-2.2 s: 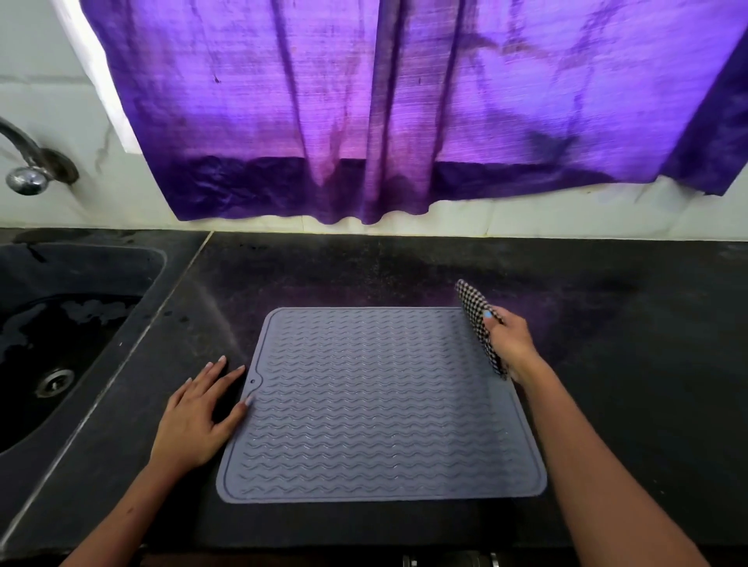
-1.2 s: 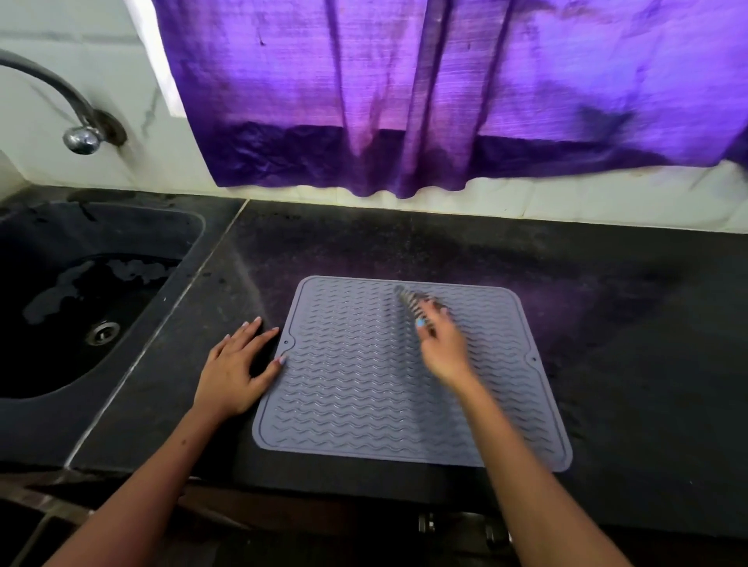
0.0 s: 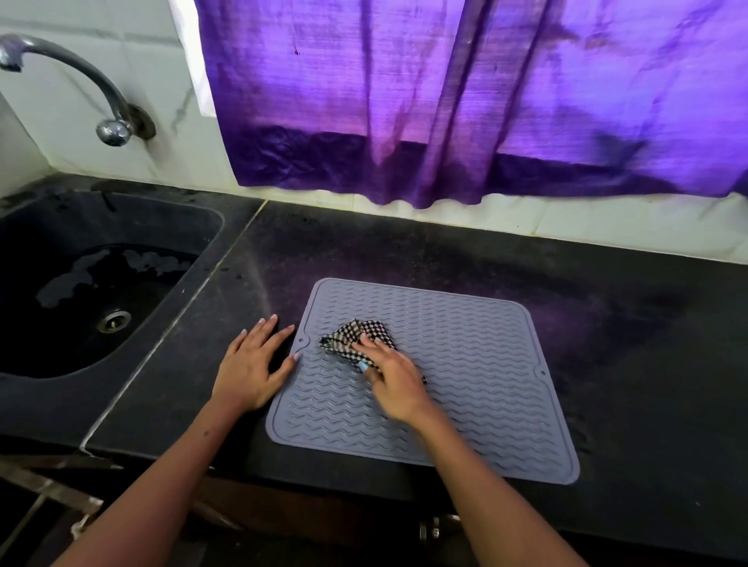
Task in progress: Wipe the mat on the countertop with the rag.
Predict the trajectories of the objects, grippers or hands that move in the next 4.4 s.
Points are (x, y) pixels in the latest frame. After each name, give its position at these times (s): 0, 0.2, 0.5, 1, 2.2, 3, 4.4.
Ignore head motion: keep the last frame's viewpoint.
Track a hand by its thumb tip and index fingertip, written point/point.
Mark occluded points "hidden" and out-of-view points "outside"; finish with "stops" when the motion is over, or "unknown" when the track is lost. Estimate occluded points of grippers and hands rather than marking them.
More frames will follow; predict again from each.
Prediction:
black-and-white checkered rag: (362, 345) (394, 325) (344, 373) (376, 348) (490, 360) (511, 376) (443, 326)
right hand: (365, 367)/(353, 337) (402, 324)/(396, 320) (337, 395)/(328, 352) (385, 336)/(373, 331) (474, 373)/(479, 338) (496, 390)/(507, 358) (453, 352)/(458, 311)

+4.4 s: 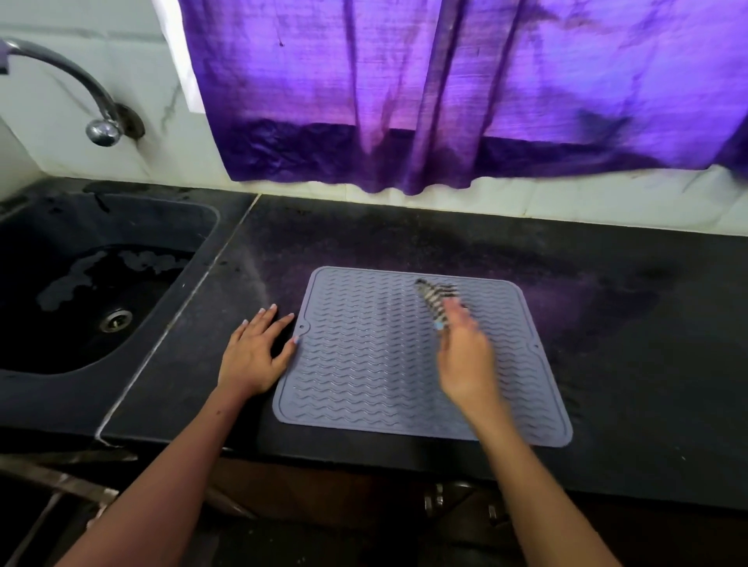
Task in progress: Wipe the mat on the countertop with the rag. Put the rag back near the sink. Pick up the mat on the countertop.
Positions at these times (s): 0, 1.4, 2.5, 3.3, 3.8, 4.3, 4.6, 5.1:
black-and-white checkered rag: (438, 304) (134, 305) (37, 180) (46, 188) stops
gray ribbed silicone mat: (418, 347) (418, 347) (418, 347) (418, 347) (418, 347) (418, 347) (424, 360) (426, 364)
left hand: (295, 338)/(289, 314) (119, 297)/(127, 288) (22, 183)/(12, 167) (22, 195)/(19, 183) (119, 236)/(112, 217) (286, 295)/(271, 280) (318, 317)/(291, 314) (323, 312)/(306, 323)
right hand: (448, 328)/(452, 288) (162, 286)/(151, 284) (50, 175)/(49, 176) (53, 191)/(61, 173) (195, 237)/(212, 224) (400, 301)/(422, 287) (502, 333)/(529, 333) (523, 325)/(534, 333)

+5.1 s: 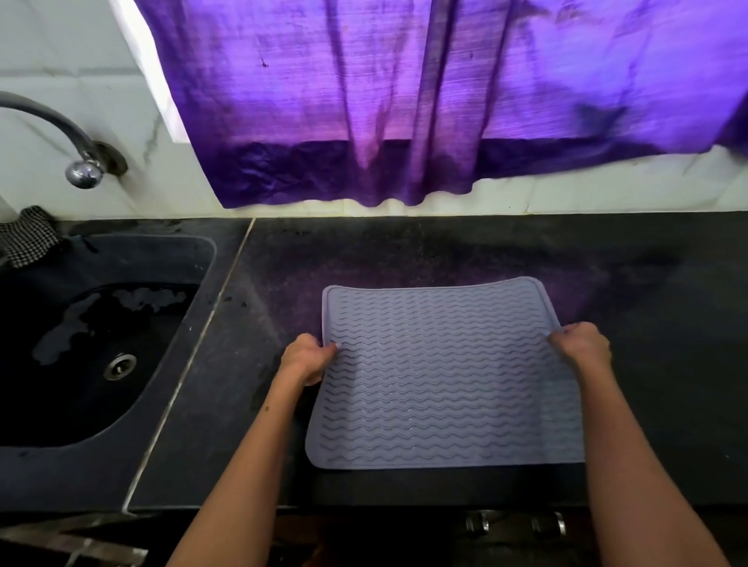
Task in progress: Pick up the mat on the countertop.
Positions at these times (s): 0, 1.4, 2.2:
gray ribbed silicone mat: (444, 374) (327, 321) (310, 318)
right hand: (548, 334)/(558, 340) (289, 203)/(290, 202) (335, 313)/(330, 307)

